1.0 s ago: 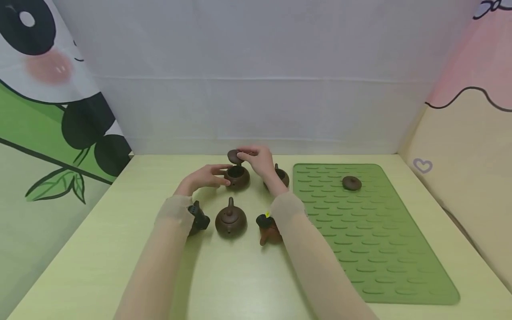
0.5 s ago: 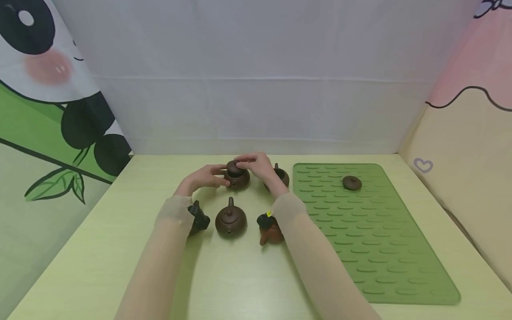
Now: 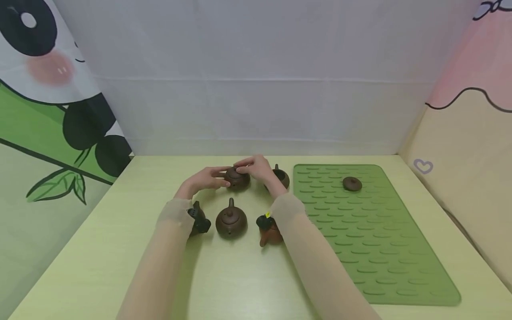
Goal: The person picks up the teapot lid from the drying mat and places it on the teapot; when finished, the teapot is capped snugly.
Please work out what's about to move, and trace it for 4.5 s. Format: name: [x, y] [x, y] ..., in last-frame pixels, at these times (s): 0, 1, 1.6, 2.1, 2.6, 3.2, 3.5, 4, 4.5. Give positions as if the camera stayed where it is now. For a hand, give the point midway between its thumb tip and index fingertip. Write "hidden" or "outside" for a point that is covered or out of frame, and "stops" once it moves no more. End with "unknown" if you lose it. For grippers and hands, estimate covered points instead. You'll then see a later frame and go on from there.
left hand: [225, 175] [225, 175] [224, 175] [224, 175] [227, 149] [266, 161] [268, 172] [265, 177] [263, 177]
right hand: [229, 167] [228, 163] [246, 139] [291, 127] [339, 138] [358, 148] [353, 156] [348, 167] [347, 178]

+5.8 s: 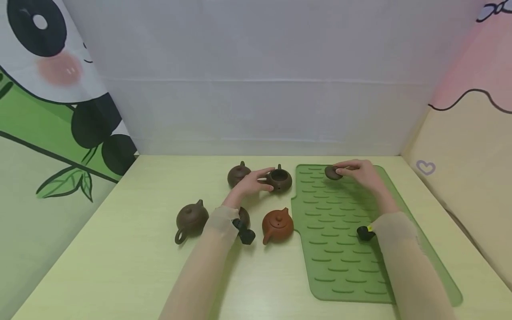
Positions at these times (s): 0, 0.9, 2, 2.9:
dark brown teapot lid: [334, 172] [291, 164] [278, 173] [280, 175]
right hand: [328, 168] [286, 159] [273, 169] [274, 171]

